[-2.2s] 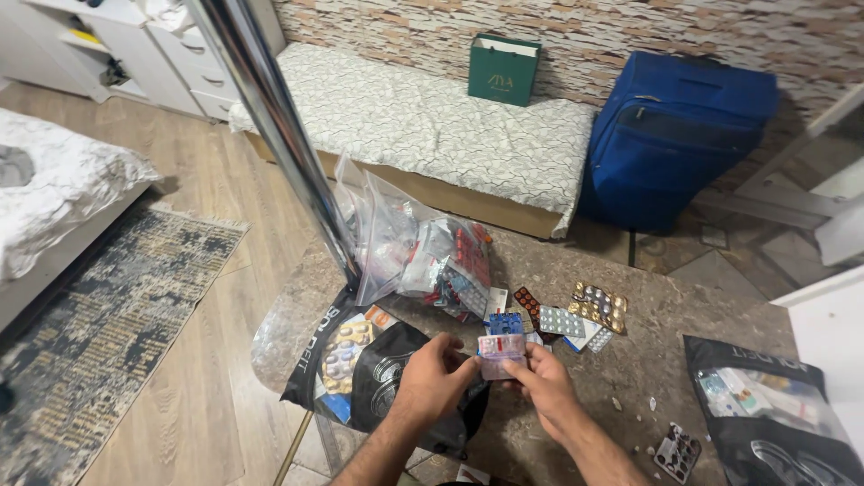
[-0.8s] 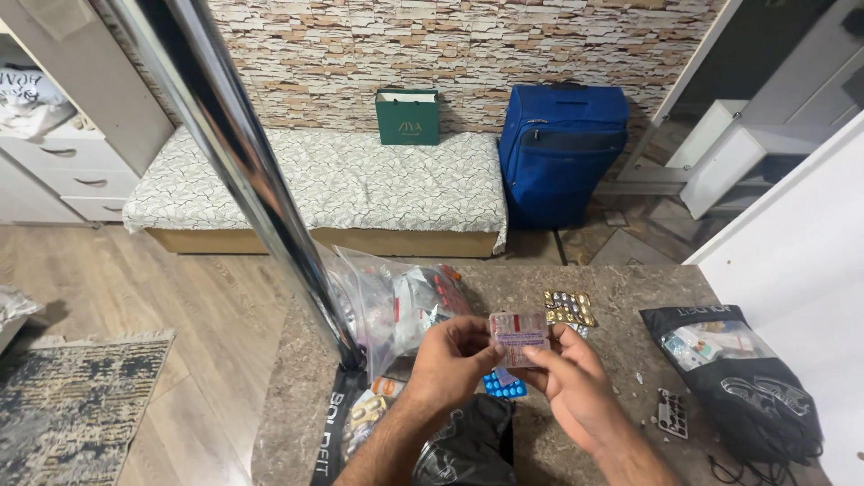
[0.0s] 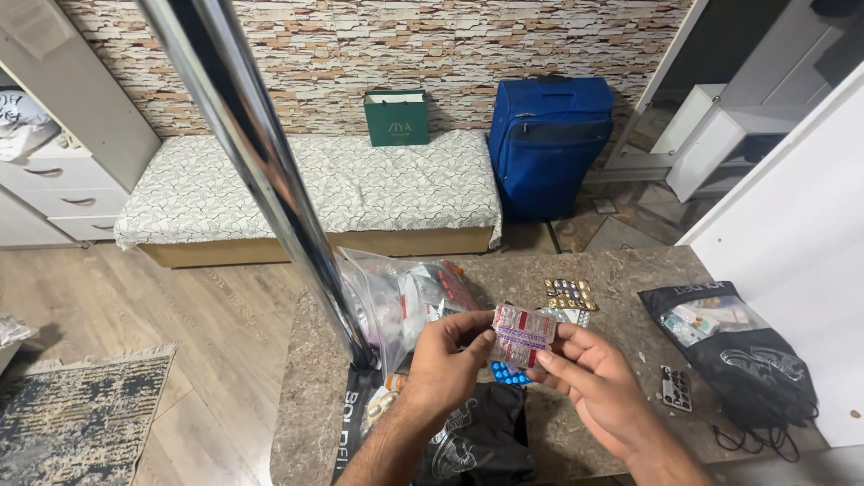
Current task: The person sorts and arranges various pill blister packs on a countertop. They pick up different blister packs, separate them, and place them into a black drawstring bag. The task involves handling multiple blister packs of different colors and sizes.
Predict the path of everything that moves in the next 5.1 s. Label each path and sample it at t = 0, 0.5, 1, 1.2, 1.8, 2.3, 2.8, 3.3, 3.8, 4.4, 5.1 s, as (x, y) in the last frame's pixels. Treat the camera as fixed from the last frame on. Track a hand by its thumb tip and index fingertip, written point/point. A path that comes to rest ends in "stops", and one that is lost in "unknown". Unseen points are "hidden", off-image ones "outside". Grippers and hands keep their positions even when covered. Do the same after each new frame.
pink and silver blister pack: (522, 335) (544, 342) (560, 357) (562, 358) (573, 341) (582, 326) (584, 319) (574, 314) (561, 322) (557, 323) (553, 323)
left hand: (494, 333)/(500, 321) (513, 347)/(517, 340) (529, 363)/(532, 357) (530, 364)/(533, 358) (550, 355)/(547, 337) (563, 341)/(556, 323) (572, 333)/(547, 290) (561, 330)/(536, 283) (547, 333)/(528, 283) (535, 322)/(534, 311) (535, 327)/(519, 301)
right hand: (546, 354)/(534, 337) (573, 356)/(558, 343) (590, 377)/(576, 361) (592, 378)/(578, 362) (602, 359)/(586, 343) (616, 336)/(596, 323) (613, 333)/(591, 314) (604, 328)/(587, 294) (584, 331)/(569, 314) (581, 335)/(563, 315) (578, 348)/(573, 325)

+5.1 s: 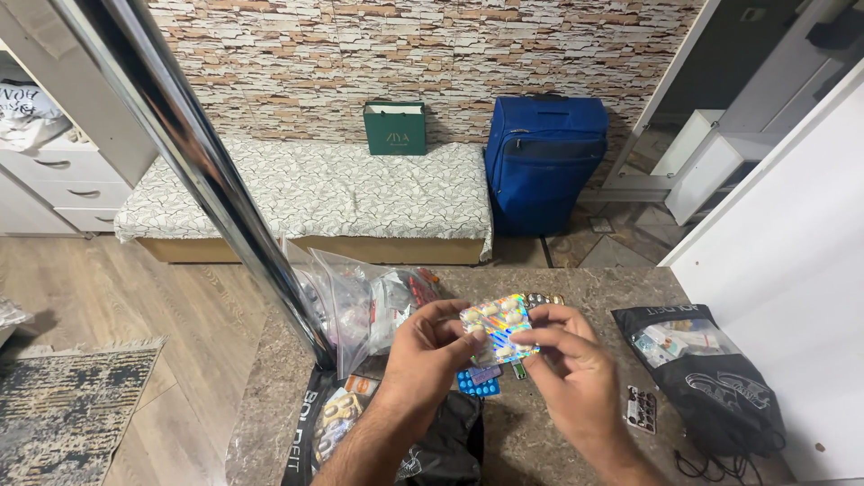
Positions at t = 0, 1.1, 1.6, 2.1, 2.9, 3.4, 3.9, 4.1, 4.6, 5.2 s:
pink and silver blister pack: (499, 331) (504, 332) (504, 332) (509, 337) (509, 335) (515, 342) stops
left hand: (480, 334)/(470, 308) (493, 349)/(485, 347) (486, 343)/(482, 343) (493, 346)/(482, 343) (491, 336)/(486, 353) (495, 346)/(482, 320) (483, 339)/(485, 328) (487, 350)/(484, 332) (480, 344)/(480, 312) (480, 343)/(486, 308)
right hand: (523, 357)/(517, 334) (512, 351)/(512, 331) (515, 351)/(516, 324) (525, 342)/(518, 323) (524, 345)/(518, 336) (538, 355)/(526, 322) (532, 347)/(529, 329) (529, 351)/(534, 339) (538, 342)/(530, 340) (523, 352)/(516, 329)

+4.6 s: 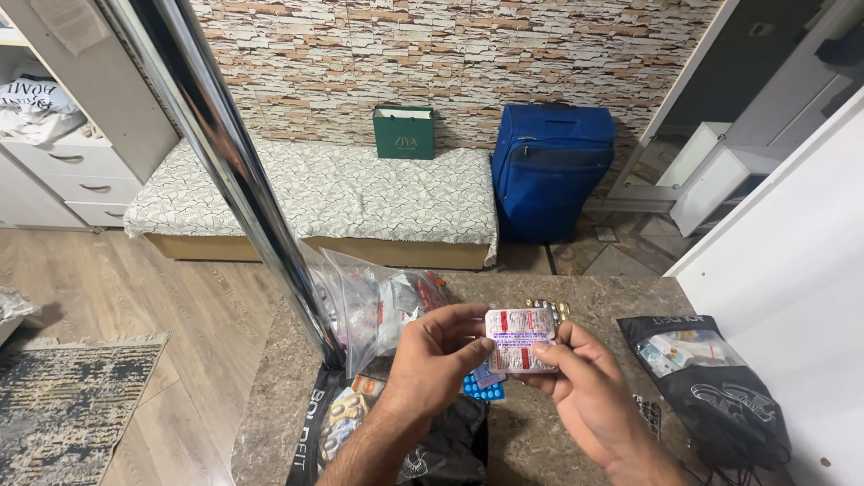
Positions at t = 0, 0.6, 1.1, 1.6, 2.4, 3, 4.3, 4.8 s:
pink and silver blister pack: (520, 340) (519, 345) (525, 373) (535, 411) hidden hidden hidden hidden
black drawstring bag: (381, 429) (381, 429) (381, 429) (392, 437) (388, 440) (383, 436) (378, 407) (377, 418)
left hand: (488, 344)/(489, 313) (489, 344)/(495, 310) (478, 377)/(474, 371) (473, 483)/(464, 477) (448, 449)/(447, 451) (375, 411)/(382, 407) (351, 356)/(359, 391) (354, 355)/(349, 406)
right hand: (545, 345)/(537, 343) (531, 354)/(524, 331) (527, 388)/(526, 376) (543, 411)/(539, 408) (473, 445)/(469, 452) (433, 441)/(449, 445) (431, 372)/(437, 325) (398, 386)/(396, 390)

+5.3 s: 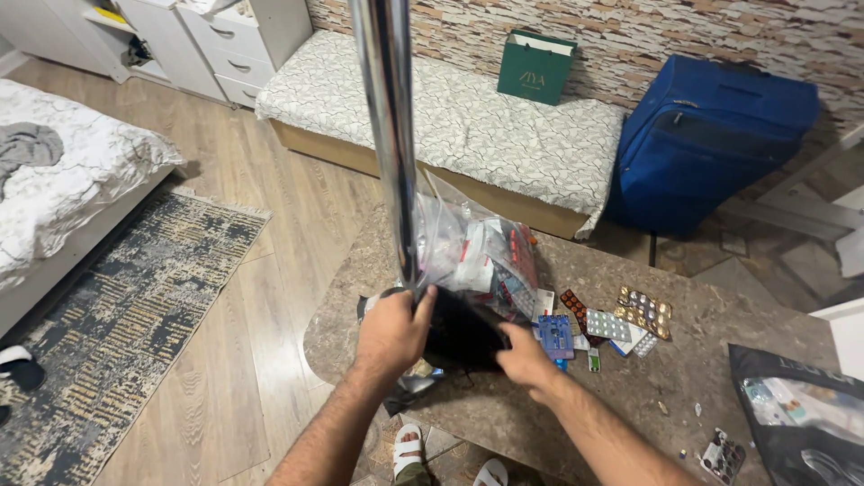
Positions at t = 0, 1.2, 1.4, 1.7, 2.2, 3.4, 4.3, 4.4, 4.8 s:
black drawstring bag: (440, 340) (454, 339) (456, 341) (453, 342) (450, 341) (411, 335) stops
blue and purple blister pack: (555, 336) (555, 336) (571, 329) (574, 334) (577, 339) (567, 343) (541, 384) (538, 385) (526, 377)
left hand: (433, 289)/(416, 315) (505, 332)/(475, 333) (501, 323)/(489, 336) (499, 323)/(494, 342) (497, 320)/(494, 341) (531, 338)/(527, 328) (533, 373)/(533, 354) (532, 376)/(530, 346) (523, 375)/(511, 330)
right hand: (496, 357)/(488, 333) (553, 388)/(543, 346) (552, 391)/(539, 353) (556, 389)/(549, 370) (544, 394)/(552, 347) (541, 389)/(550, 342) (545, 384)/(541, 362) (543, 386)/(536, 366) (531, 387)/(532, 364)

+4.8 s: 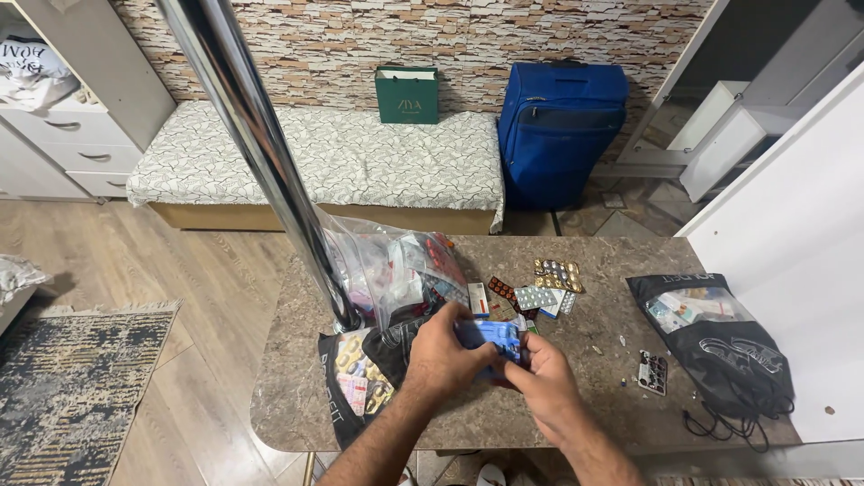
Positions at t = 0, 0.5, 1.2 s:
blue and purple blister pack: (490, 342) (490, 328) (501, 315)
left hand: (490, 352)/(467, 319) (489, 338)/(472, 306) (495, 317)/(481, 294)
right hand: (500, 362)/(494, 343) (503, 345)/(496, 331) (509, 334)/(512, 323)

